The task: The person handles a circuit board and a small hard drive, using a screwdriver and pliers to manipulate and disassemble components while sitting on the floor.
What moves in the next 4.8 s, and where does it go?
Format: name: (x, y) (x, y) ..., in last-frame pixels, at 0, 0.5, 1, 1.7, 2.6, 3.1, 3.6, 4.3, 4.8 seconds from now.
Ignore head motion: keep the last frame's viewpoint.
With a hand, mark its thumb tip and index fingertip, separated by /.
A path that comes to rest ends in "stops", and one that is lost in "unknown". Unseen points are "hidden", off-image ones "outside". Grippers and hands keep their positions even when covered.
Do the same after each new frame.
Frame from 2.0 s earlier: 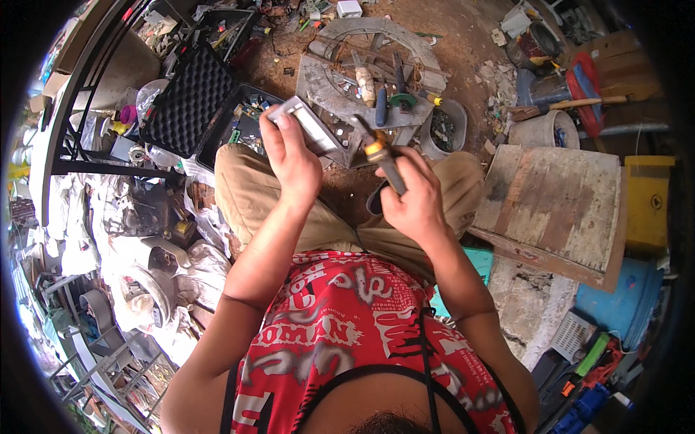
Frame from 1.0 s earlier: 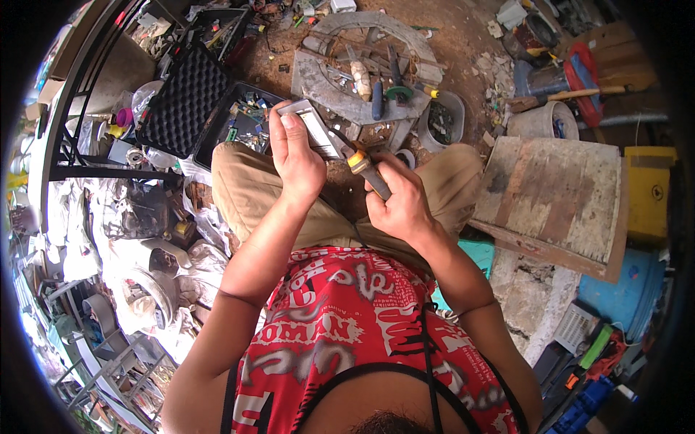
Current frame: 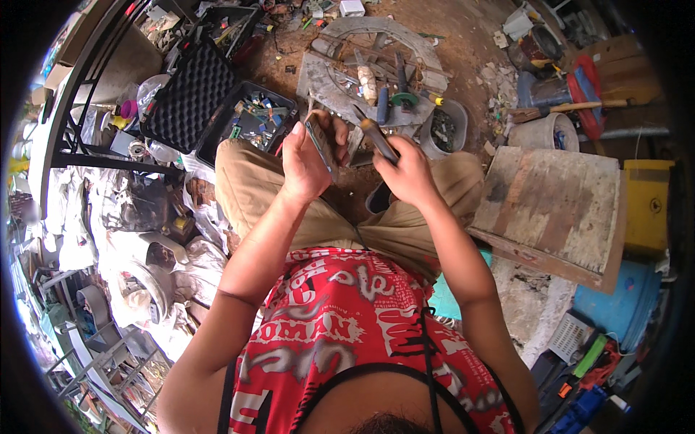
yellow-handled pliers: (372, 132) (349, 88) (342, 89) stops
green circuit board: hidden hidden hidden (353, 154) (336, 133) (343, 135) (339, 143) (332, 137) (335, 137)
silver metal cover: (321, 148) (294, 138) (305, 137) (356, 151) (347, 136) (355, 139) (348, 133) (343, 134) (345, 126)
left hand: (298, 127)/(329, 117) (310, 146)/(295, 116) (322, 153)/(307, 113) (363, 174)/(356, 129) (341, 138)/(337, 115) (349, 141)/(346, 116) (345, 149)/(337, 119) (344, 146)/(331, 114) (352, 143)/(332, 112)
right hand: (378, 154)/(383, 145) (334, 101)/(349, 91) (327, 120)/(326, 107) (369, 167)/(375, 160) (355, 159)/(355, 141) (368, 161)/(370, 142) (364, 154)/(369, 149) (357, 156)/(364, 140) (360, 143)/(365, 140)

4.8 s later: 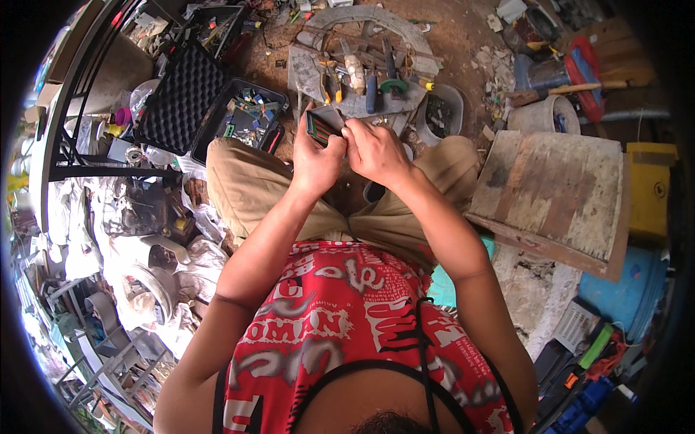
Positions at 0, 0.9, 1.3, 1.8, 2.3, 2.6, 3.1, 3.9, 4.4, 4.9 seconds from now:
green circuit board: (320, 129) (336, 136) (342, 135) (339, 157) (332, 161) (316, 150) (321, 153) (332, 139) (334, 142) (336, 144)
silver metal cover: (330, 117) (345, 131) (348, 134) (365, 129) (399, 113) (380, 116) (383, 96) hidden hidden hidden
left hand: (338, 135)/(317, 104) (344, 154)/(339, 103) (347, 150)/(332, 109) (337, 168)/(344, 126) (320, 165)/(341, 140) (306, 141)/(318, 133) (301, 142)/(322, 138) (309, 130)/(329, 126) (315, 129)/(339, 123) (319, 132)/(340, 124)
right hand: (346, 134)/(350, 130) (357, 143)/(350, 109) (360, 150)/(364, 144) (377, 136)/(392, 138) (419, 100)/(408, 111) (397, 110)/(386, 116) (397, 94)/(394, 89) (361, 145)/(363, 116) (339, 173)/(344, 111) (341, 174)/(344, 119)

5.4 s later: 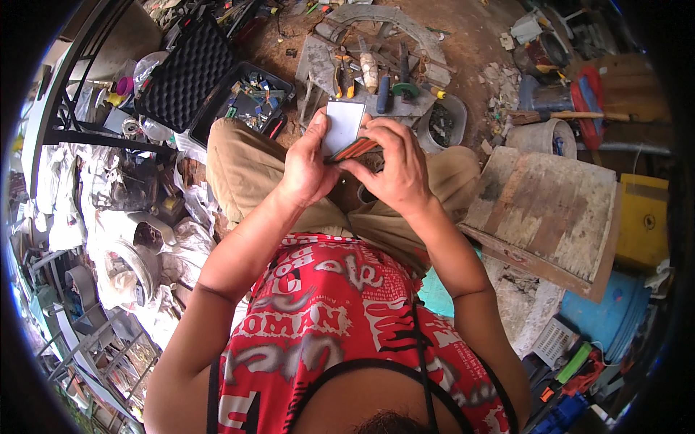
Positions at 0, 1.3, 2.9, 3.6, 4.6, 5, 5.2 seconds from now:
green circuit board: (355, 148) (363, 151) (364, 137) (347, 139) (344, 166) (348, 149) (352, 150)
orange rubber strips: hidden (363, 150) (364, 139) (347, 140) (393, 116) (378, 133) (363, 146)
left hand: (318, 114)/(349, 108) (328, 123)/(334, 115) (346, 123)/(363, 95) (325, 132)/(346, 100) (317, 143)/(361, 137) (325, 135)/(352, 119) (337, 142)/(352, 116)
right hand: (349, 164)/(365, 131) (382, 154)/(380, 140) (378, 155)/(379, 134) (358, 174)/(365, 155) (402, 137)/(410, 134) (382, 161)/(379, 148) (358, 178)/(364, 159)

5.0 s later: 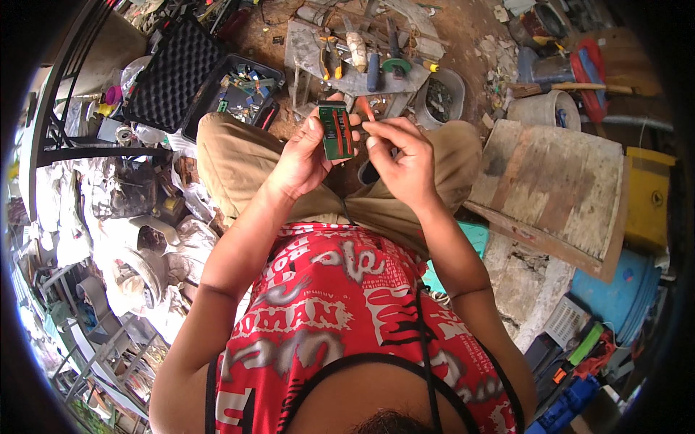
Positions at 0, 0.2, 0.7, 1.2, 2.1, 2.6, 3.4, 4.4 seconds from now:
green circuit board: (337, 130) (340, 131) (342, 139) (328, 136) (338, 136) (330, 151) (330, 128) (355, 115)
orange rubber strips: (367, 111) (352, 126) (348, 141) (381, 105) (347, 133) (392, 83) hidden hidden
left hand: (310, 117)/(339, 99) (323, 124)/(338, 96) (329, 128)/(347, 106) (300, 121)/(337, 104) (330, 133)/(339, 99) (312, 126)/(348, 123) (318, 140)/(325, 107) (349, 113)/(358, 98)
right hand: (374, 140)/(369, 126) (349, 160)/(354, 139) (358, 149)/(362, 142) (378, 129)/(383, 124) (360, 149)/(365, 144) (399, 105)/(405, 102) (383, 62)/(382, 58) (374, 136)/(375, 118)

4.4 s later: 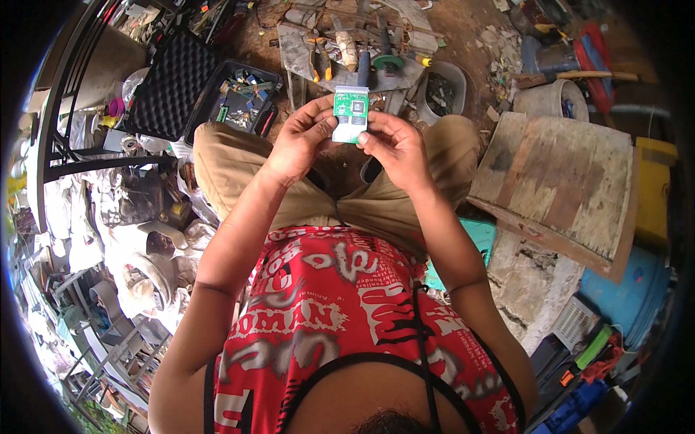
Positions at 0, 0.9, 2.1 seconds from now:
green circuit board: (350, 115) (451, 102) hidden
left hand: (333, 116)/(343, 100) (293, 135)/(298, 123) (313, 147)/(319, 133)
right hand: (361, 137)/(362, 119) (458, 114)/(456, 114) (486, 120)/(444, 95)

